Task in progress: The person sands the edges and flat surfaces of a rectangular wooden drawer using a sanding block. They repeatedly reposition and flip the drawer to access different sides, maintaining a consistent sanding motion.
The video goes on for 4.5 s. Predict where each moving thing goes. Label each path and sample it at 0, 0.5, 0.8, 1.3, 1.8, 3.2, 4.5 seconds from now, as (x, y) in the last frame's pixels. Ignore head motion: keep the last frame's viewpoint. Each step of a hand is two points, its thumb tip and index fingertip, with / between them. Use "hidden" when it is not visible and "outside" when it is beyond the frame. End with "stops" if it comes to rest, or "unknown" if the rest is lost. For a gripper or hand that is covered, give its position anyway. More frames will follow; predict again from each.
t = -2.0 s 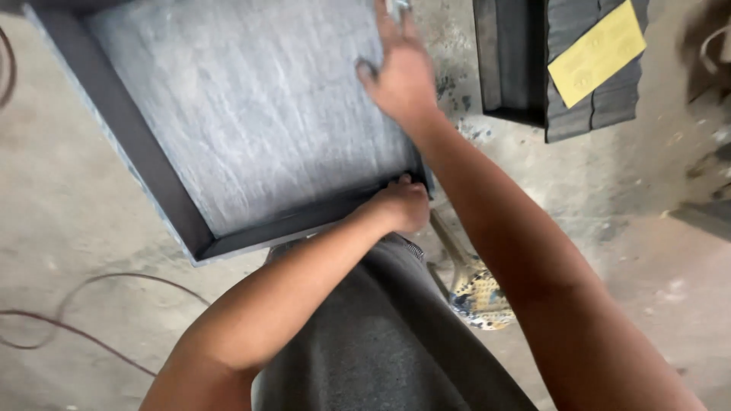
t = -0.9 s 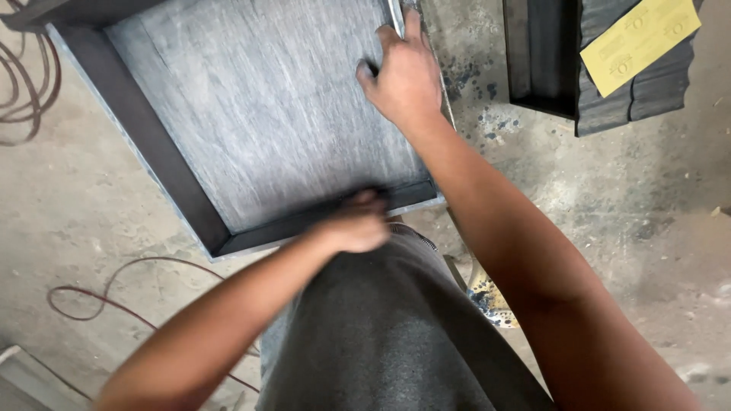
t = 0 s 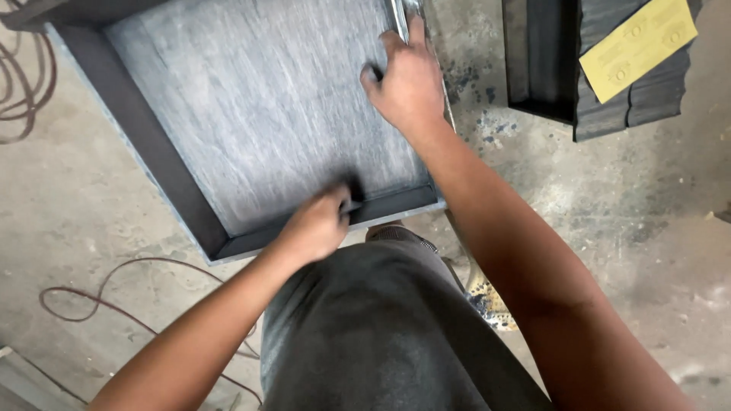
dark gray wooden drawer: (268, 108) (253, 109) (251, 109) (260, 106) (257, 111) (244, 140) (306, 155)
gray sanding pad: (346, 202) (384, 193) (403, 186) (409, 184) (341, 216) (324, 132) (428, 188)
left hand: (342, 214)/(348, 204) (386, 198)/(400, 190) (402, 190)/(421, 182) (411, 192)/(426, 185) (348, 228)/(360, 208) (319, 237)/(324, 228) (326, 201)/(315, 203)
right hand: (369, 67)/(385, 49) (372, 61)/(386, 43) (372, 63)/(385, 46) (375, 64)/(391, 57) (371, 62)/(387, 51) (365, 143)/(354, 126) (442, 210)/(423, 194)

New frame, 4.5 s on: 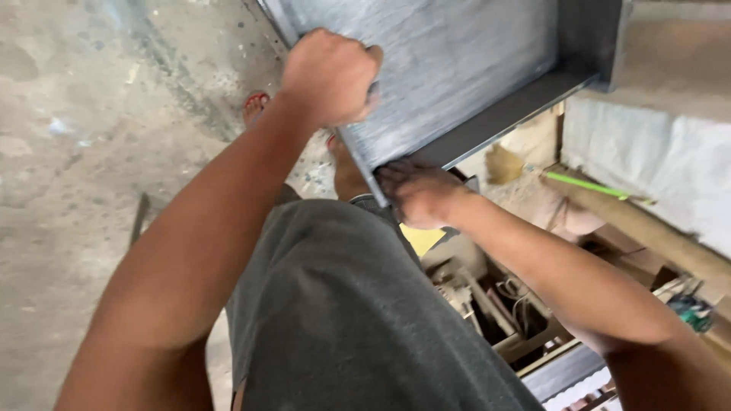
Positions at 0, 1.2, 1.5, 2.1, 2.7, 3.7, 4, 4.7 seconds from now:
dark gray wooden drawer: (440, 63) (439, 50) (427, 37) outside (612, 14) outside outside outside
gray sanding pad: (396, 188) (410, 200) (418, 200) (442, 200) (551, 179) (600, 91) (621, 91) (510, 126)
left hand: (372, 89)/(358, 70) (375, 90)/(351, 78) (375, 88)/(350, 75) (379, 145)/(360, 129) (556, 200)/(562, 179) (618, 117)/(577, 90) (639, 119)/(598, 84) (511, 139)/(508, 118)
right hand: (390, 211)/(377, 183) (445, 209)/(450, 217) (457, 197)/(456, 193) (442, 214)/(427, 195) (546, 176)/(551, 165) outside outside outside

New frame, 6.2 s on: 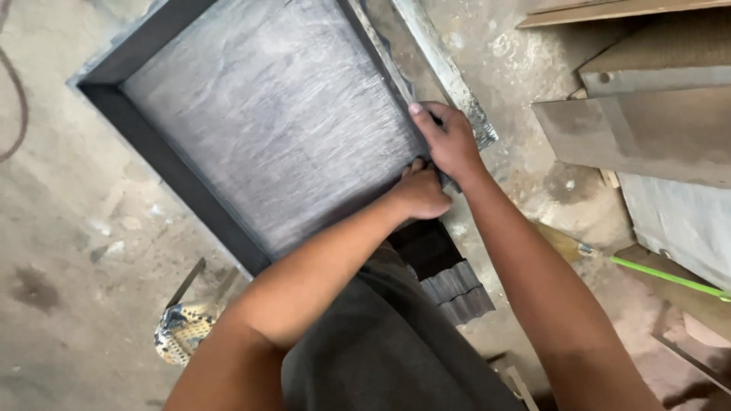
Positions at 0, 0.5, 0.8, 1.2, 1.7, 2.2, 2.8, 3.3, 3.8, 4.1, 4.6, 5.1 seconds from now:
dark gray wooden drawer: (268, 126) (274, 135) (262, 134) (229, 141) (232, 130) (245, 128) (256, 127) (249, 126) (246, 125) (241, 123) (264, 134) (299, 151)
gray sanding pad: (420, 167) (309, 251) (400, 196) (385, 215) (432, 202) outside outside outside outside (391, 125) (485, 291) (458, 244)
left hand: (458, 197)/(436, 174) (335, 259)/(332, 250) (397, 207)/(407, 187) (316, 275)/(311, 232) (282, 290)/(270, 263) (285, 284)/(274, 267) (285, 286)/(272, 269) (283, 285)/(277, 255) (285, 280)/(275, 260) (282, 286)/(269, 266) (306, 286)/(303, 262) (363, 283)/(367, 229)
right hand: (406, 102)/(408, 108) (412, 106)/(411, 113) (432, 114)/(437, 98) (391, 242)/(393, 228) (404, 215)/(444, 178) (301, 24)/outside outside outside outside (387, 161)/(385, 94) (477, 297)/(481, 296) (440, 253)/(469, 223)

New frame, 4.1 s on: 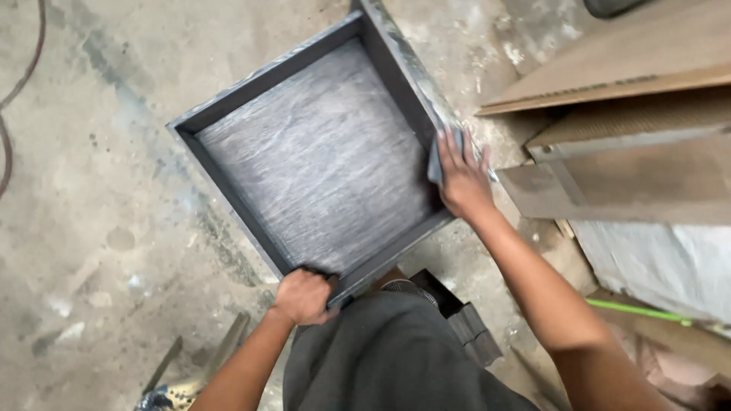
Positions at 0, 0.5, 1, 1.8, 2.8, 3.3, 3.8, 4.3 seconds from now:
dark gray wooden drawer: (320, 158) (339, 163) (384, 175) (335, 167) (330, 178) (322, 188) (319, 178) (327, 171)
gray sanding pad: (443, 156) (511, 311) (493, 258) (502, 220) (449, 232) (362, 300) (449, 229) (443, 245)
left hand: (340, 309)/(323, 293) (363, 308)/(357, 286) (426, 291)/(422, 245) (368, 288)/(370, 266) (352, 332)/(338, 300) (314, 263)/(307, 255) stops
right hand: (438, 185)/(440, 134) (506, 316)/(508, 319) (480, 267)/(499, 240) (497, 245)/(490, 208) (453, 257)/(431, 236) (372, 318)/(360, 302) (443, 259)/(434, 220) (416, 251)/(445, 230)

